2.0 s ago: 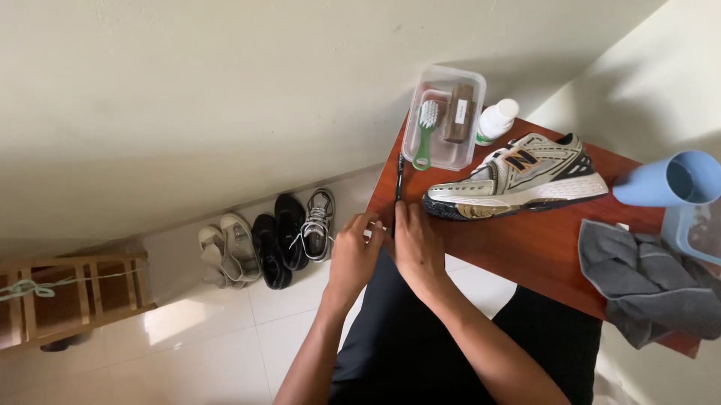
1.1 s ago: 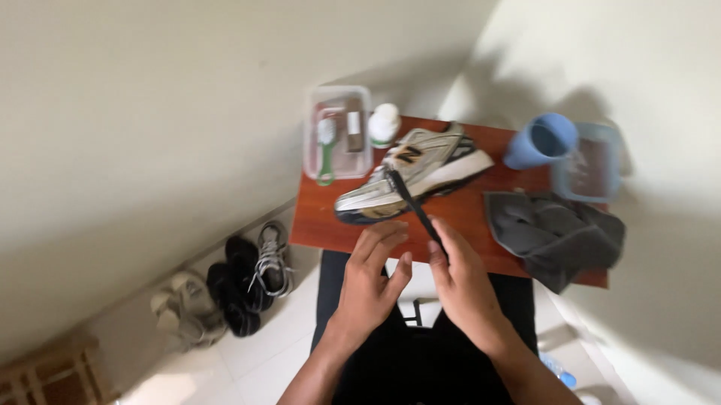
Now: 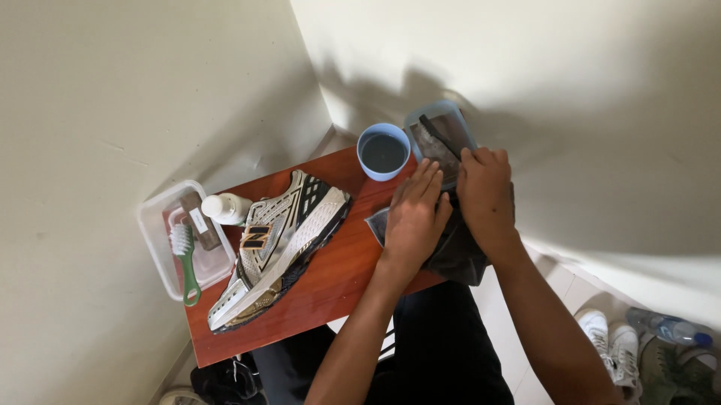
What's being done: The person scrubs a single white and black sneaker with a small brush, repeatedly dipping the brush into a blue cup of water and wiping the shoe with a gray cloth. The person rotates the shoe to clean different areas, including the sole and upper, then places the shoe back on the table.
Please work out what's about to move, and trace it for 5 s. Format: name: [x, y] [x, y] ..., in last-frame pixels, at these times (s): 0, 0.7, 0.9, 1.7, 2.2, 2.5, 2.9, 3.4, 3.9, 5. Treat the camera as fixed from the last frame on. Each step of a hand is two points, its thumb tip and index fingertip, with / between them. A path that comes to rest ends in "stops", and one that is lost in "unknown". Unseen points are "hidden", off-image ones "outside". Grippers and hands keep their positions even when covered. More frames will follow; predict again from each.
small black brush: [447, 145] [470, 144] [473, 147] [364, 244] [368, 237] [364, 240] [346, 262] [346, 243] [414, 166] [361, 217]
white and black sneaker: [278, 250] [278, 250] [278, 250] [299, 264] [295, 267] [292, 268] [289, 268] [280, 260] [261, 272] [279, 257]
left hand: [446, 194]/[441, 170] [434, 230]/[430, 210] [388, 241]/[387, 226] [308, 322]/[280, 264] [309, 325]/[281, 265] [308, 325]/[277, 265] [304, 323]/[272, 264] [302, 293]/[267, 252] [361, 240]/[336, 205] [300, 290]/[259, 252]
right hand: [464, 153]/[469, 151] [481, 169]/[476, 159] [476, 172]/[466, 162] [379, 244]/[397, 239] [376, 234]/[403, 233] [373, 238]/[400, 239] [353, 257]/[378, 253] [354, 244]/[373, 235] [431, 169]/[444, 164] [375, 208]/[398, 222]

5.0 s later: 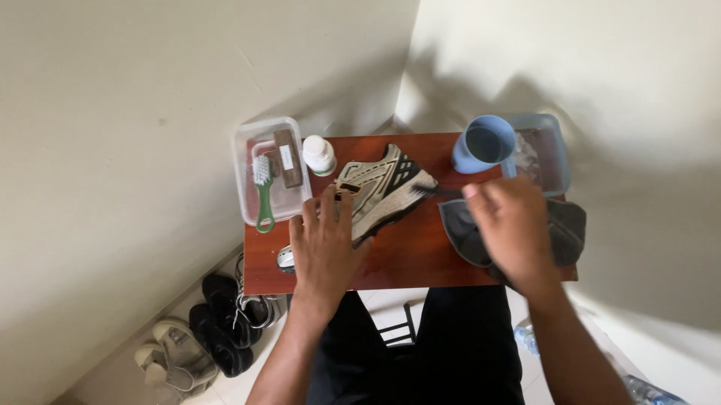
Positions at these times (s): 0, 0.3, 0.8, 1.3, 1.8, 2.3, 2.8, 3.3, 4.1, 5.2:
small black brush: [449, 192] [436, 202] [441, 209] [450, 201] [436, 211] [418, 223] [450, 202] [429, 208] [422, 224] [441, 214]
white and black sneaker: [364, 206] [368, 215] [371, 219] [364, 219] [359, 219] [355, 217] [360, 217] [366, 222] stops
left hand: [369, 244]/[346, 196] [368, 258]/[356, 212] [374, 266]/[361, 214] [369, 255]/[359, 215] [364, 263]/[355, 219] [360, 257]/[350, 216] [365, 265]/[356, 224] [370, 272]/[360, 230] stops
right hand: [470, 187]/[484, 207] [451, 201]/[472, 207] [452, 208]/[475, 218] [464, 199]/[486, 212] [448, 211]/[471, 223] [433, 222]/[451, 238] [462, 196]/[484, 211] [440, 199]/[463, 210] [433, 214]/[456, 225] [457, 209]/[480, 225]

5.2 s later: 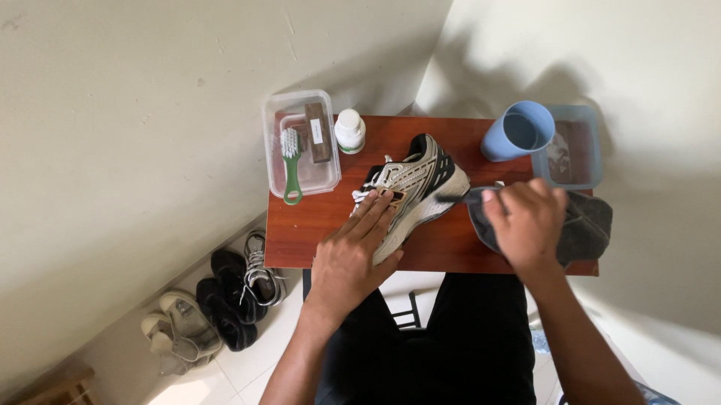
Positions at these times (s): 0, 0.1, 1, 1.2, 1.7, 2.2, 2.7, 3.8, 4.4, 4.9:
small black brush: [469, 199] [483, 190] [443, 216] [480, 191] [469, 193] [451, 201] [433, 215] [467, 197] [423, 228] [426, 223]
left hand: [398, 252]/[395, 210] [399, 252]/[395, 209] [396, 244]/[390, 201] [396, 245]/[390, 202] [395, 242]/[390, 201] [393, 242]/[389, 199] [394, 243]/[389, 201] [391, 240]/[386, 197] stops
right hand: [486, 195]/[507, 212] [497, 186]/[517, 206] [454, 212]/[478, 232] [494, 189]/[513, 211] [484, 186]/[503, 206] [465, 188]/[485, 202] [447, 202]/[467, 217] [485, 186]/[498, 202] [437, 213]/[449, 237] [436, 221]/[455, 238]

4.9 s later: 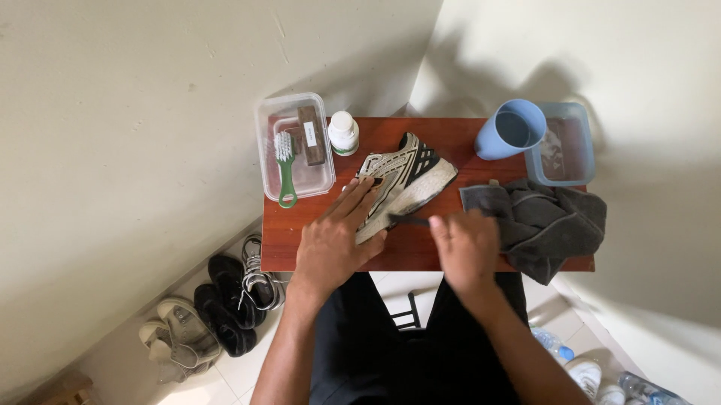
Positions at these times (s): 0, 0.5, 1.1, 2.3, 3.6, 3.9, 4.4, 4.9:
small black brush: [421, 222] [459, 198] [451, 206] [440, 224] [452, 202] [475, 186] [478, 180] [456, 193]
left hand: [386, 236]/[380, 195] [387, 237]/[378, 193] [384, 237]/[377, 195] [381, 235]/[373, 194] [387, 243]/[382, 199] [392, 249]/[389, 207] stops
right hand: [431, 219]/[451, 236] [471, 194]/[488, 219] [467, 203]/[479, 230] [454, 220]/[465, 247] [462, 195]/[484, 218] [488, 176]/[513, 203] [494, 164]/[514, 194] [468, 178]/[491, 200]

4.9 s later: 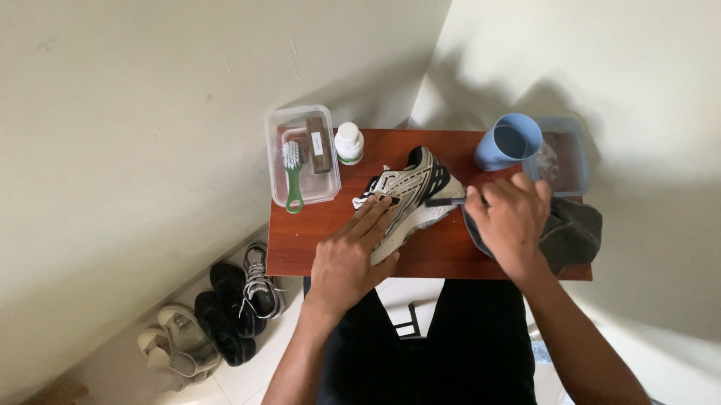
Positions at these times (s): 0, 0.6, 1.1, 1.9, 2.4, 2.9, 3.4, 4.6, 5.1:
small black brush: [456, 201] [452, 210] [484, 193] [472, 195] [472, 188] [459, 202] [463, 200] [461, 200] [452, 211]
right hand: [467, 188]/[489, 208] [470, 194]/[485, 215] [505, 182]/[510, 206] [494, 182]/[506, 212] [497, 170]/[502, 206] [477, 189]/[489, 216] [481, 187]/[492, 214] [481, 188]/[488, 216] [469, 199]/[480, 226]

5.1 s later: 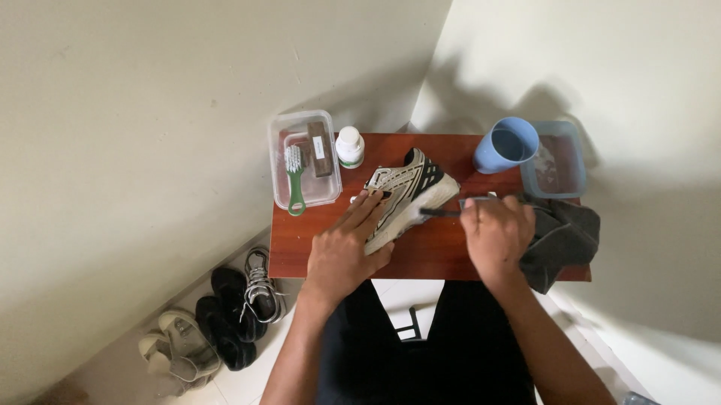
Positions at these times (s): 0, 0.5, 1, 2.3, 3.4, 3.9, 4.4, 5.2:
small black brush: [452, 213] [443, 215] [353, 232] [282, 233] [291, 250] stops
gray cloth: [549, 237] [549, 237] [549, 237] [549, 237] [549, 237] [540, 235] [547, 225] [521, 220]
left hand: [393, 248]/[388, 209] [388, 241]/[382, 203] [338, 262]/[333, 231] [269, 258]/[273, 246] [385, 262]/[385, 242] [474, 251]/[488, 237] [499, 239]/[501, 213] [386, 241]/[378, 202]
right hand: [469, 201]/[479, 228] [454, 206]/[463, 231] [358, 255]/[371, 239] [289, 259]/[294, 252] [401, 278]/[402, 248] [481, 233]/[479, 215] [501, 207]/[496, 216] [439, 184]/[436, 171]

